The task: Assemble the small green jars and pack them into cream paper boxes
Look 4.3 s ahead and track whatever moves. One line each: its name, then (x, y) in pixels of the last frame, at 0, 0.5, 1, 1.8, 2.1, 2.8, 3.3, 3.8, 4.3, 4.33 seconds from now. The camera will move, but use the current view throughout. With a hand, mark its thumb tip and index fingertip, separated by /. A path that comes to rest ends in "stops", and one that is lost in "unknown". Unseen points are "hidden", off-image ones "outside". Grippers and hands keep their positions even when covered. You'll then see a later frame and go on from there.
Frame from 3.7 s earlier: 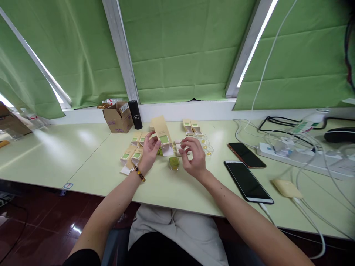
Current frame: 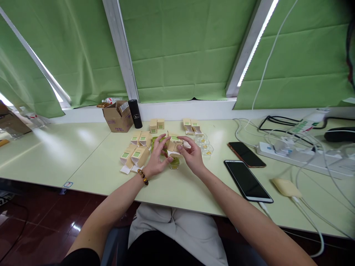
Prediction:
cream paper box: (174, 146) (171, 141) (171, 141) (171, 141) (173, 132) (158, 137) (161, 140) (166, 144) (176, 157) (176, 157)
small clear jar with green lid: (174, 163) (174, 163) (174, 163) (174, 163) (174, 163) (174, 163) (173, 162) (179, 153) (184, 145) (184, 145)
left hand: (174, 158)/(171, 138) (168, 148)/(165, 142) (168, 147)/(164, 142) (168, 149)/(167, 144) (169, 149)/(167, 138) (161, 142)/(153, 134) (163, 145)/(156, 137) (167, 151)/(162, 140) (174, 164)/(171, 146) (175, 162)/(171, 145)
right hand: (178, 145)/(178, 138) (176, 150)/(174, 141) (174, 152)/(173, 142) (176, 149)/(173, 142) (174, 151)/(172, 139) (177, 153)/(174, 152) (175, 165)/(172, 159) (181, 155)/(178, 149) (186, 145)/(185, 141) (186, 145)/(185, 141)

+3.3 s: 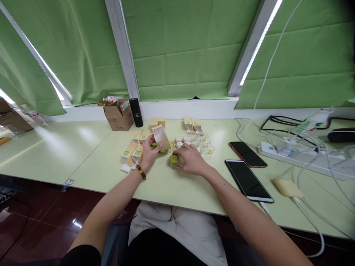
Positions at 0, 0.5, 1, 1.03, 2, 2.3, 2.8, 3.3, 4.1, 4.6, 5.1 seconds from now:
cream paper box: (161, 139) (167, 143) (176, 156) (176, 156) (175, 158) stops
small clear jar with green lid: (174, 161) (180, 151) (185, 144) (185, 144) (179, 147) (177, 151) (174, 155) (174, 156) (173, 156) hidden hidden
left hand: (163, 143)/(157, 136) (168, 150)/(163, 138) (174, 162)/(172, 145) (175, 161)/(172, 144) (166, 154)/(172, 141) (166, 155)/(172, 141) (166, 155)/(172, 141) (166, 156)/(172, 141) (164, 151)/(170, 141) (169, 152)/(165, 144) (167, 154)/(169, 150)
right hand: (176, 164)/(173, 158) (182, 154)/(178, 148) (187, 144)/(186, 140) (187, 144)/(186, 140) (179, 150)/(178, 143) (179, 155)/(178, 149) (177, 151)/(176, 154) (175, 152)/(173, 156) (181, 149)/(179, 143) (176, 151)/(177, 144) (177, 154)/(175, 148)

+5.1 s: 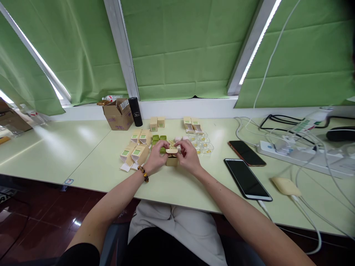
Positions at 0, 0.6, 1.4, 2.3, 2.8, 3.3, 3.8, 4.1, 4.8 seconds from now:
cream paper box: (172, 157) (172, 159) (172, 159) (172, 157) (172, 157) (172, 155) (174, 155) (172, 149) (163, 130)
left hand: (166, 153)/(168, 149) (165, 150)/(167, 150) (167, 157)/(167, 158) (166, 148)/(166, 152) (164, 147)/(165, 153) (164, 147)/(164, 149) (172, 161)/(179, 148) (170, 150)/(177, 139) (162, 128)/(167, 122)
right hand: (177, 153)/(175, 148) (177, 153)/(177, 154) (177, 157)/(177, 159) (179, 159)/(176, 153) (180, 158)/(176, 149) (185, 152)/(181, 148) (185, 152)/(182, 147) (185, 151)/(182, 147) (181, 153)/(177, 149)

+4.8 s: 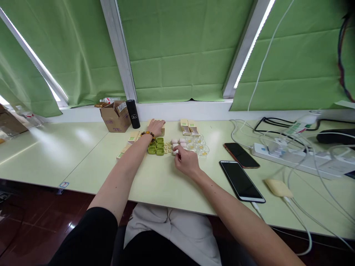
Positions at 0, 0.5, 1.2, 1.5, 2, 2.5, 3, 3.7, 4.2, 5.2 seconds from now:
green square jar lid: (160, 151) (160, 151) (160, 151) (160, 151) (160, 151) (161, 151) (165, 147) (166, 148) (168, 149) (159, 144)
left hand: (159, 130)/(164, 124) (164, 135)/(164, 131) (168, 134)/(164, 130) (167, 132)/(164, 128) (158, 139)/(159, 141) (159, 155)/(158, 157) (157, 153)/(159, 156) (162, 150)/(162, 153) (164, 151)/(165, 153) (162, 148)/(161, 138)
right hand: (178, 155)/(174, 151) (176, 157)/(171, 152) (172, 159)/(170, 160) (171, 161)/(169, 163) (169, 164)/(167, 167) (167, 166)/(166, 168) (170, 162)/(168, 163) (169, 155)/(171, 143) (168, 155)/(171, 145) (174, 152)/(169, 151)

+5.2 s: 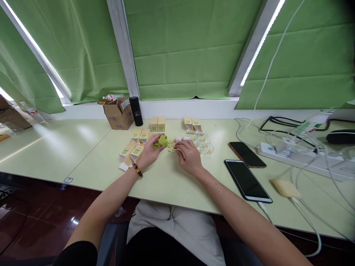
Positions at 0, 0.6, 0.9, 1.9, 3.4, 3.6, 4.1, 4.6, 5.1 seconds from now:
green square jar lid: (163, 141) (164, 141) (163, 140) (170, 146) (171, 151) (171, 151) (168, 146) (172, 148) (171, 149)
left hand: (166, 146)/(165, 135) (164, 144)/(167, 136) (163, 142)/(164, 135) (170, 149)/(174, 145) (172, 155)/(174, 149) (172, 156)/(175, 150) (170, 150)/(169, 142) (169, 146)/(167, 142) (168, 147)/(165, 150)
right hand: (178, 150)/(173, 149) (177, 156)/(172, 156) (178, 153)/(170, 151) (175, 149)/(174, 146) (176, 150)/(172, 153) (174, 151)/(172, 155) (176, 152)/(173, 146) stops

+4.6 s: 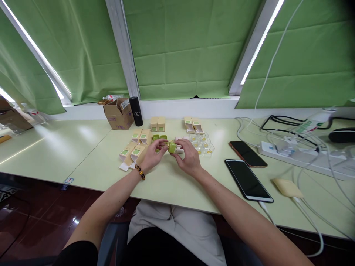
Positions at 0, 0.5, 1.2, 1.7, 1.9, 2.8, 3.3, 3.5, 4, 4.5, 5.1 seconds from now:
left hand: (169, 146)/(167, 142) (168, 147)/(165, 150) (166, 145)/(164, 148) (169, 151)/(169, 140) (170, 152)/(170, 142) (170, 151)/(169, 142) (170, 152)/(169, 142) (170, 152)/(170, 142) (167, 146)/(165, 142) (164, 143)/(165, 149) (171, 153)/(170, 143)
right hand: (172, 152)/(174, 143) (171, 152)/(173, 144) (172, 152)/(174, 142) (176, 150)/(172, 141) (175, 152)/(173, 142) (174, 152)/(167, 148) (174, 152)/(169, 150) (174, 152)/(168, 150) (174, 153)/(172, 140) (172, 153)/(171, 144) (175, 152)/(176, 141)

